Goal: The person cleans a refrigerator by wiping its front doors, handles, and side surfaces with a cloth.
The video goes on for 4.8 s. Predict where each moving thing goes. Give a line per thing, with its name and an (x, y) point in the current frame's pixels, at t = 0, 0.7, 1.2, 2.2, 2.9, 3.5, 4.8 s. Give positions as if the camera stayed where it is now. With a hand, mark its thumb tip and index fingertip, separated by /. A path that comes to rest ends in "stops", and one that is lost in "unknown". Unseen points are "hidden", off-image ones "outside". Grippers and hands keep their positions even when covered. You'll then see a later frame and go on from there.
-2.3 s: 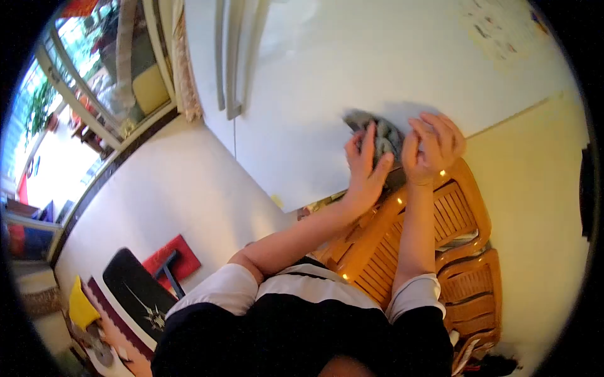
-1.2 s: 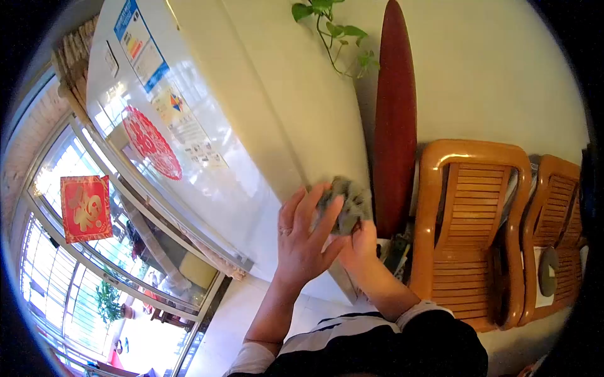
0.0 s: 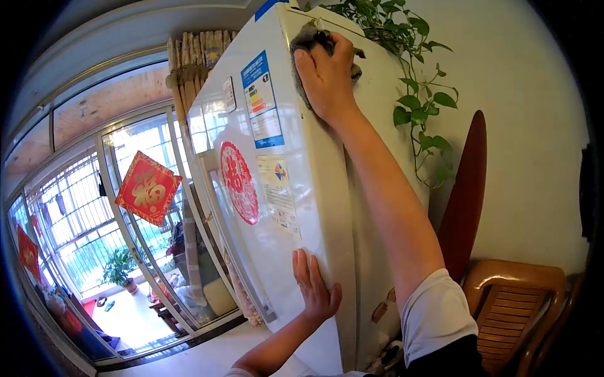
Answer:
grey-green cleaning cloth: (313, 47) (304, 34) (303, 31) (364, 81) (380, 149) (402, 187) (371, 191)
right hand: (296, 57)/(306, 51) (294, 41)/(301, 34) (287, 41)/(297, 29) (346, 87)/(357, 84) (368, 162)/(373, 153) (393, 193)/(396, 188) (366, 210)/(367, 196)

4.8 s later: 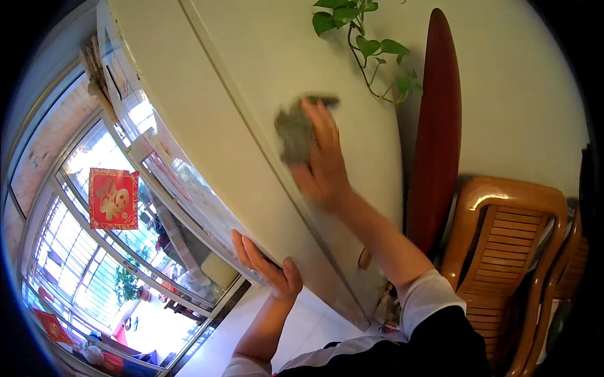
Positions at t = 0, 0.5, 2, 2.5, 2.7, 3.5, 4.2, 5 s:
grey-green cleaning cloth: (296, 129) (366, 128) (396, 135) (360, 155) (383, 161) (329, 277) (346, 294) (387, 235)
left hand: (290, 262)/(243, 236) (290, 260)/(241, 236) (278, 272)/(238, 250) (277, 261)/(232, 237) (280, 259)/(233, 238) (291, 262)/(242, 234) stops
right hand: (297, 158)/(293, 137) (355, 140)/(358, 135) (390, 136)/(391, 134) (352, 177)/(356, 156) (369, 167)/(376, 161) (315, 296)/(335, 265) (340, 301)/(346, 288) (376, 240)/(381, 231)

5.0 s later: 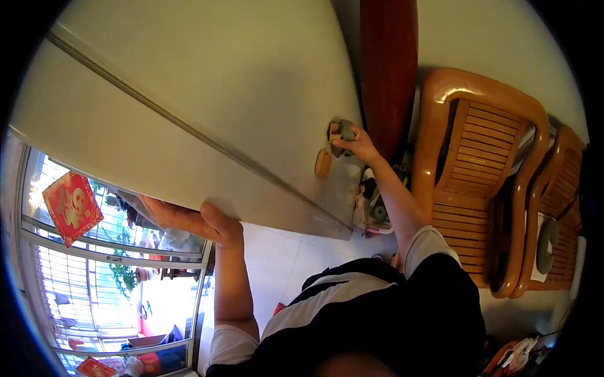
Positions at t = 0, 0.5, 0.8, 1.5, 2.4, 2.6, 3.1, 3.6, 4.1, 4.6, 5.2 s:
grey-green cleaning cloth: (344, 135) (336, 58) (325, 48) (340, 143) (299, 60) (296, 55) (336, 70) (304, 181) (325, 157) (318, 108) (334, 83)
small hexagonal wooden magnet: (334, 131) (321, 54) (311, 45) stops
large hexagonal wooden magnet: (323, 163) (323, 163) (323, 163) (323, 163) (288, 69) (287, 66) (294, 65) stops
right hand: (332, 143)/(336, 132) (317, 63)/(331, 59) (307, 54)/(323, 48) (329, 156)/(339, 138) (304, 87)/(309, 54) (299, 89)/(305, 49) (320, 71)/(331, 60) (295, 192)/(309, 157) (307, 173)/(322, 155) (298, 127)/(319, 107) (323, 80)/(331, 77)

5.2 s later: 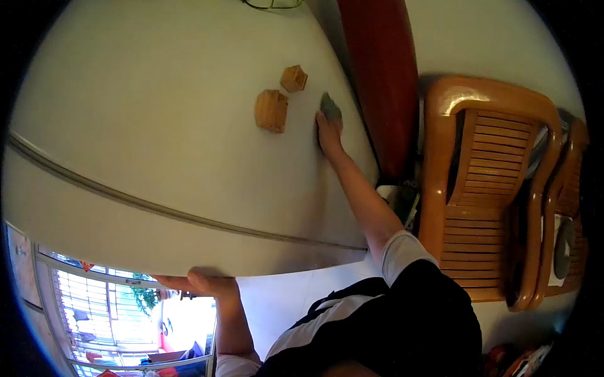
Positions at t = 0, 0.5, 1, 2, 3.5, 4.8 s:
grey-green cleaning cloth: (329, 111) (349, 174) (339, 192) (334, 229) (341, 221) (360, 165)
left hand: (199, 259)/(157, 259) (215, 264)/(163, 264) (204, 269)/(152, 263) (203, 263)/(152, 260) (340, 242)/(342, 230) (359, 185)/(361, 179)
right hand: (316, 110)/(327, 104) (346, 162)/(350, 169) (329, 191)/(343, 189) (323, 237)/(330, 227) (419, 322)/(416, 313) (336, 272)/(337, 265)

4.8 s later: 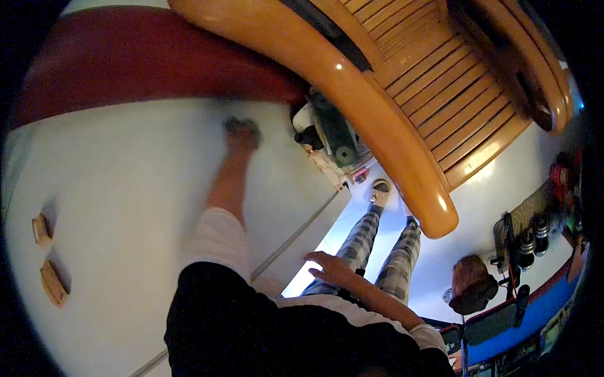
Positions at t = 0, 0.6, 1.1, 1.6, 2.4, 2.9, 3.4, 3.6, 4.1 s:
grey-green cleaning cloth: (243, 130) (319, 214) (307, 201) (312, 211) (329, 215) (340, 200) (347, 194) (350, 193) (334, 214)
left hand: (262, 148)/(260, 139) (315, 216)/(316, 209) (308, 217)/(307, 203) (315, 222)/(313, 215) (328, 225)/(334, 216) (338, 208)/(341, 200) (344, 202)/(351, 194) (344, 205)/(348, 198) (325, 224)/(332, 216)
right hand: (308, 271)/(307, 259) (318, 282)/(317, 270) (328, 280)/(328, 267) (354, 306)/(356, 297) (331, 294)/(333, 288) (328, 277)/(330, 272) (333, 268)/(335, 262) (336, 267)/(338, 261) (337, 264)/(339, 259)

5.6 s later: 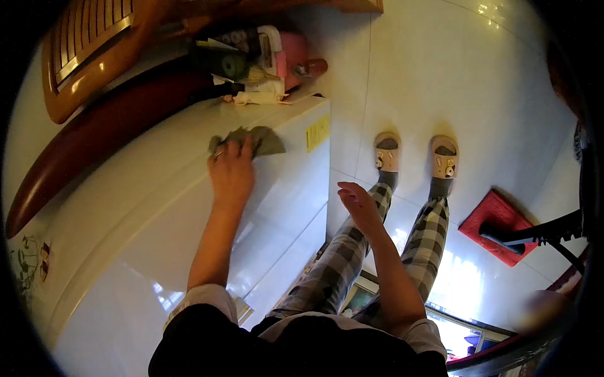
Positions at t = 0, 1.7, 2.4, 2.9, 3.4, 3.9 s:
grey-green cleaning cloth: (251, 142) (321, 177) (320, 154) (321, 162) (329, 168) (332, 155)
left hand: (242, 158)/(246, 137) (323, 185)/(325, 174) (318, 176)/(319, 164) (316, 180)/(319, 168) (327, 183)/(328, 174) (330, 172)/(331, 166)
right hand: (340, 195)/(340, 184) (341, 198)/(339, 189) (350, 197)/(347, 188) (345, 204)/(342, 196) (339, 218)/(337, 210) (338, 220)/(336, 213)

